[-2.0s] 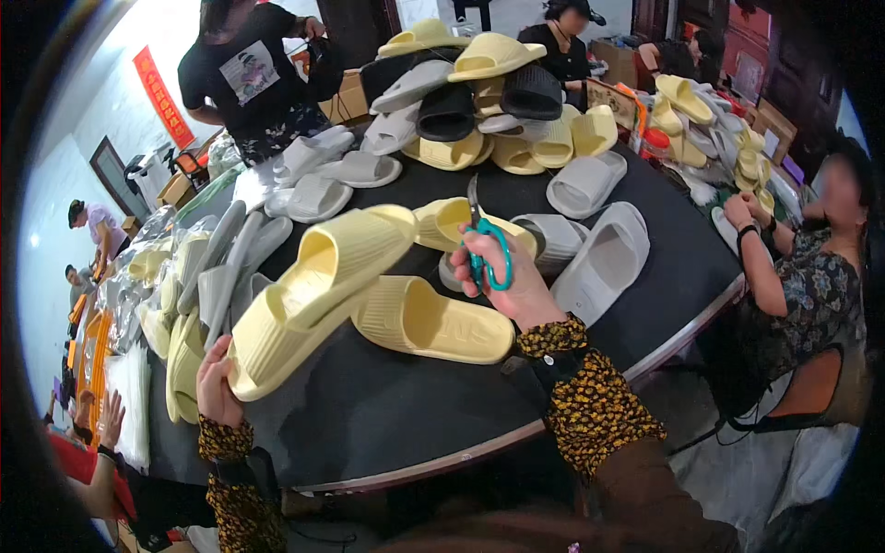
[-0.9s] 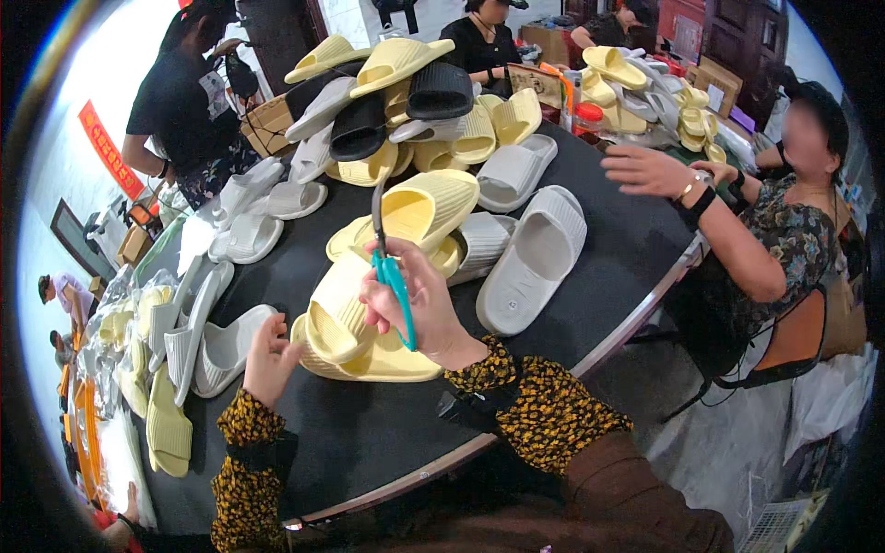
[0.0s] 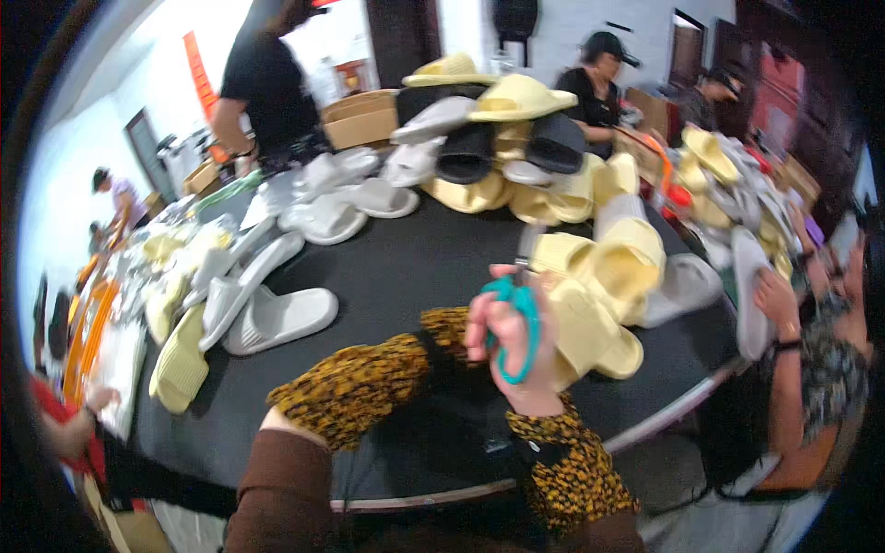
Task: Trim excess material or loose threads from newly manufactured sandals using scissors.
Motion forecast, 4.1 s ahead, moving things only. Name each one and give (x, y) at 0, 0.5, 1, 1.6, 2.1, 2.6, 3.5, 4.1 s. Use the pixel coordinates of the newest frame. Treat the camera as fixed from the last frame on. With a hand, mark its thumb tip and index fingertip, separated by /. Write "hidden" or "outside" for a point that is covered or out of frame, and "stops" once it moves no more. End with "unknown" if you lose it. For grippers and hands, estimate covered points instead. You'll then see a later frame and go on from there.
teal-handled scissors: (517, 297) (517, 290) (492, 301) (490, 299) (516, 297) (512, 297) (501, 295) (492, 300)
nested pair of yellow sandals: (602, 293) (599, 316) stops
yellow sandal: (595, 346) (615, 349) stops
light grey ribbed sandal: (228, 259) (228, 259) (228, 259) (241, 228) (442, 282) (432, 352) stops
light grey ribbed sandal: (249, 288) (249, 288) (249, 288) (249, 288) (299, 297) (335, 300) (373, 312) (387, 309)
left hand: (508, 325)/(503, 308) (482, 280)/(480, 253) (239, 330)/(215, 292) (210, 260)/(201, 250) (394, 311)/(380, 291) (362, 356)/(363, 349) (327, 328)/(333, 297) (330, 306)/(343, 279)
right hand: (489, 306)/(497, 268) (508, 293)/(505, 263) (477, 305)/(478, 280) (475, 302)/(475, 279) (507, 301)/(504, 269) (497, 298)/(498, 268) (482, 298)/(487, 274) (472, 301)/(480, 275)

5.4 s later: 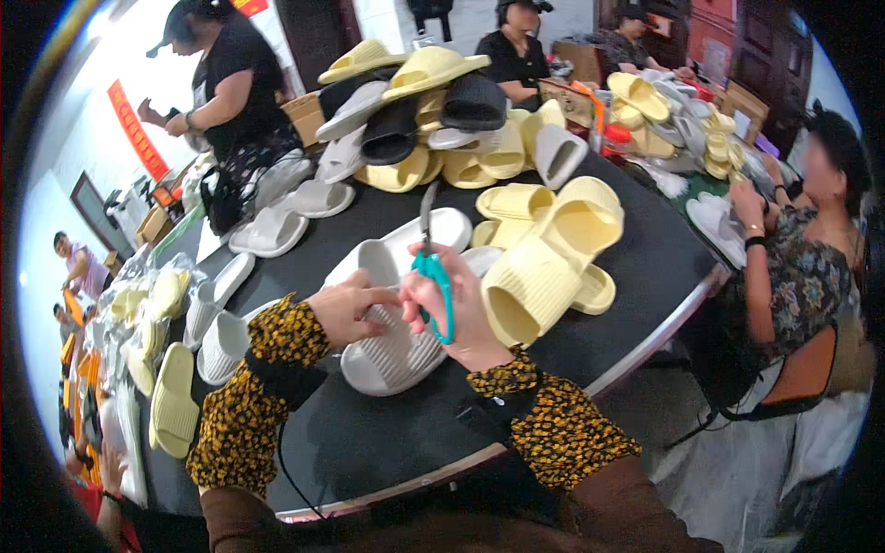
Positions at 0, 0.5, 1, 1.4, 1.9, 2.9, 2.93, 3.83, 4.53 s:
teal-handled scissors: (429, 270) (427, 266) (411, 297) (435, 328) (412, 298) (421, 279) (423, 276) (439, 272) (426, 274)
light grey ribbed sandal: (401, 346) (355, 285) (473, 98) (534, 179) (504, 189) stops
light grey ribbed sandal: (394, 256) (314, 230) (390, 55) (455, 131) (483, 290) stops
black sandal: hidden hidden (141, 355) (141, 355) (141, 355) (142, 194) (147, 187) (366, 190) (366, 190)
black sandal: hidden hidden (152, 312) (152, 312) (152, 312) (187, 291) (193, 287) (326, 260) (326, 260)
white ribbed sandal: (228, 346) (228, 346) (228, 346) (228, 346) (228, 346) (228, 346) (228, 346) (257, 330) (330, 358)
white ribbed sandal: (217, 297) (217, 297) (217, 297) (217, 297) (217, 297) (217, 297) (217, 297) (217, 297) (229, 323)
left hand: (375, 329)/(394, 304) (303, 305)/(304, 278) (433, 112)/(422, 98) (486, 194)/(485, 161) (226, 311)/(218, 297) (155, 203)/(154, 208) (162, 190)/(162, 195) (220, 310)/(220, 315) (298, 334)/(312, 334)
right hand: (410, 278)/(411, 251) (406, 276)/(408, 250) (403, 289)/(402, 292) (418, 288)/(403, 291) (398, 294)/(397, 295) (408, 281)/(407, 278) (408, 280)/(407, 276) (424, 271)/(422, 258) (414, 277)/(411, 264)

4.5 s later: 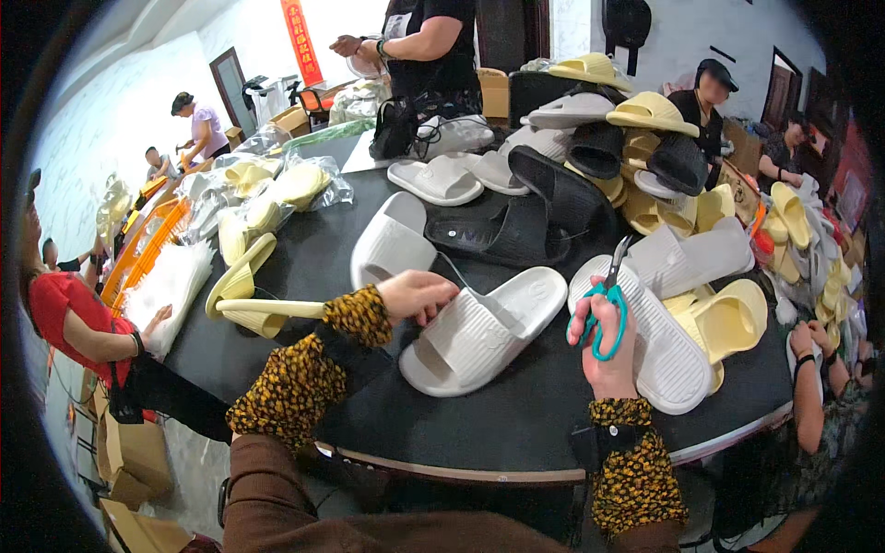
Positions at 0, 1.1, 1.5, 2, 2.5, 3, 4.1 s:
teal-handled scissors: (607, 297) (616, 295) (567, 283) (510, 308) (497, 325) (485, 336) (490, 328)
white ribbed sandal: (484, 329) (504, 356) stops
white ribbed sandal: (391, 246) (413, 307) (416, 316) (422, 316) (411, 326) stops
thin grey string: (454, 270) (466, 298) (466, 298) (466, 298) (462, 287) (458, 277) (464, 281)
left hand: (449, 289)/(456, 295) (470, 390)/(472, 384) (437, 402)/(445, 385) (434, 328)/(449, 300) (447, 297)/(450, 293) (442, 262)/(438, 270) (439, 269)/(437, 275)
right hand: (600, 295)/(594, 281) (608, 291)/(604, 280) (557, 285)/(544, 269) (508, 314)/(493, 310) (494, 337)/(472, 328) (485, 359)/(460, 341) (487, 340)/(468, 338)

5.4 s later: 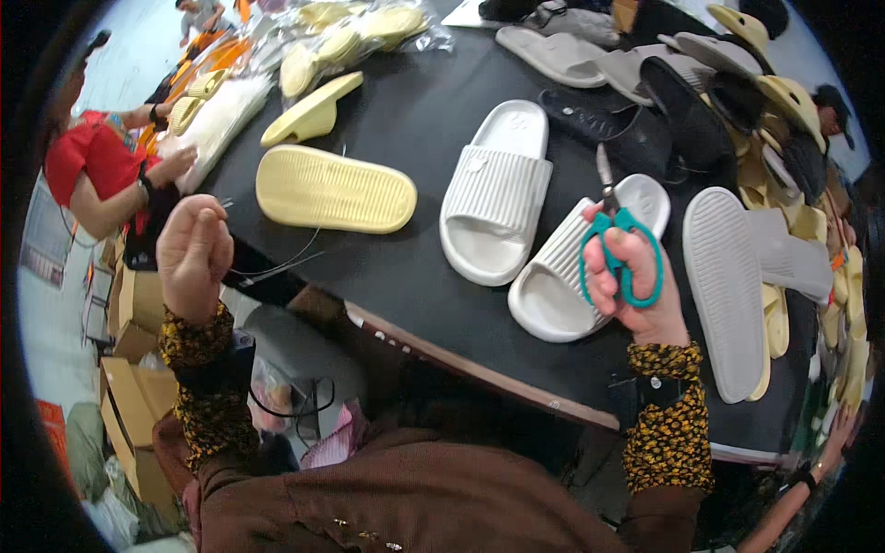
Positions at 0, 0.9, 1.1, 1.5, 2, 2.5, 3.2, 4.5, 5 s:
teal-handled scissors: (614, 229) (668, 213) (639, 213) (620, 230) (614, 220) (615, 219) (663, 205) (748, 238) (711, 232)
white ribbed sandal: (581, 263) (581, 263) (581, 263) (578, 253) (584, 262) (579, 265) (547, 100) (639, 198) (600, 203)
white ribbed sandal: (495, 192) (495, 192) (495, 192) (488, 188) (510, 223) (508, 222) (479, 192) (513, 199) (497, 199)
left hand: (202, 210)/(218, 209) (357, 336)/(369, 323) (432, 268)/(452, 230) (510, 182)/(511, 159) (531, 237)/(538, 216) (541, 250)/(555, 216) (516, 128)/(507, 122) (470, 216)/(485, 211) (457, 197)/(445, 137)
right hand: (615, 225)/(586, 215) (656, 212)/(653, 194) (625, 223)/(628, 198) (607, 240)/(614, 217) (607, 234)/(623, 209) (606, 232)/(619, 208) (647, 204)/(659, 193) (735, 234)/(743, 217) (695, 237)/(700, 217)

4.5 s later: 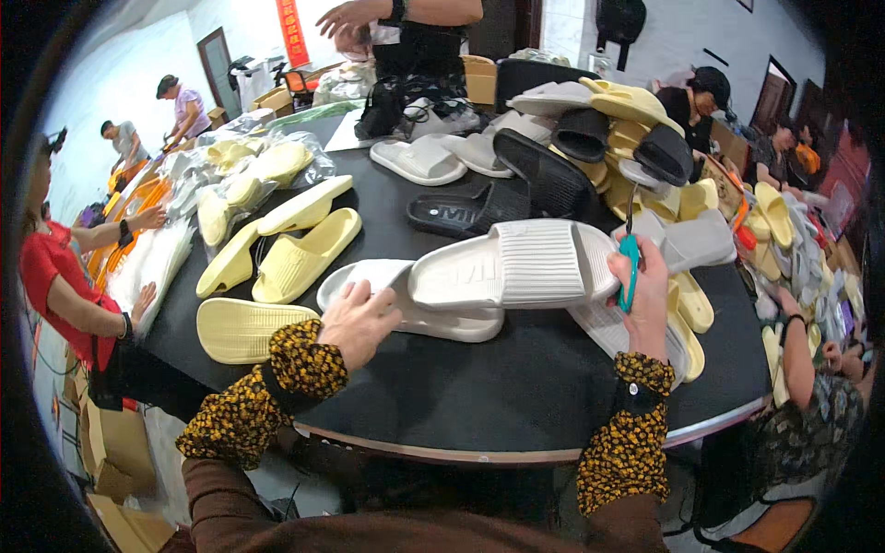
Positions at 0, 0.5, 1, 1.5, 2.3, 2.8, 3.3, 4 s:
teal-handled scissors: (628, 252) (592, 264) (533, 287) (534, 271) (630, 279) (692, 279) (707, 273) (709, 273)
light grey ribbed sandal: (615, 332) (615, 332) (615, 332) (615, 332) (698, 324) (744, 328) (754, 324) (754, 327)
white ribbed sandal: (514, 265) (485, 282) (463, 290) (475, 283) (489, 279) (589, 274) (619, 264) (649, 278)
white ribbed sandal: (411, 304) (400, 306) (409, 292) (419, 288) (430, 283) (525, 284) (558, 274) (583, 305)
left hand: (379, 328)/(390, 320) (366, 315)/(346, 264) (356, 326)/(354, 269) (357, 321)/(362, 268) (378, 310)/(388, 252) (485, 313)/(479, 253) (530, 297)/(519, 246) (544, 296)/(544, 290)
right hand: (613, 255)/(619, 235) (578, 275)/(580, 255) (520, 291)/(527, 277) (524, 274)/(545, 258) (620, 285)/(617, 281) (691, 292)/(673, 274) (706, 281)/(693, 267) (706, 282)/(695, 267)

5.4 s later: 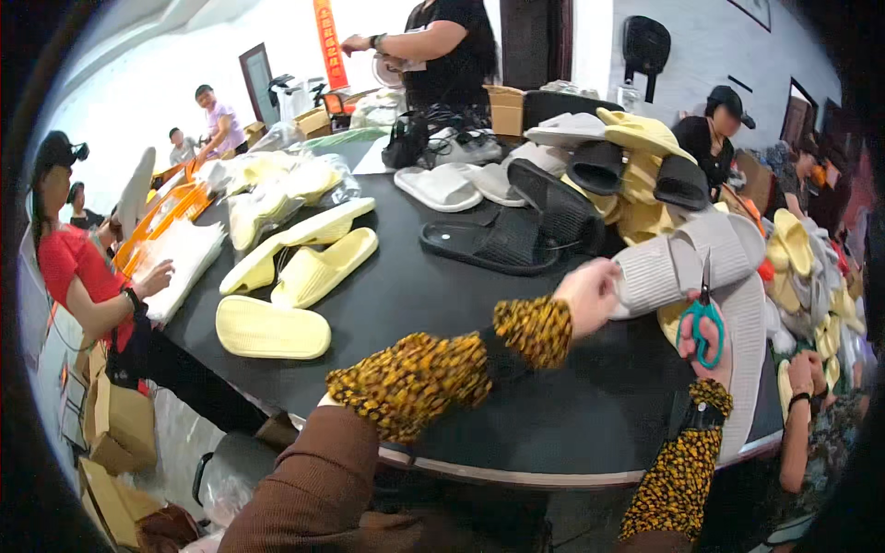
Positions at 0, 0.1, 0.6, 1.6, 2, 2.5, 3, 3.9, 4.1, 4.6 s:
teal-handled scissors: (702, 311) (698, 312) (624, 305) (438, 342) (433, 344) (451, 325) stops
left hand: (617, 300)/(617, 279) (632, 411)/(640, 397) outside outside outside (400, 486)/(464, 452) (315, 150)/(300, 127) (265, 178)/(259, 151) (267, 169)/(259, 139) (290, 151)/(285, 148)
right hand: (709, 315)/(694, 292) (701, 320)/(685, 293) (616, 319)/(606, 282) (435, 360)/(422, 341) (428, 358)/(417, 344) (437, 338)/(430, 325) (442, 333)/(435, 322) (441, 336)/(437, 325) stops

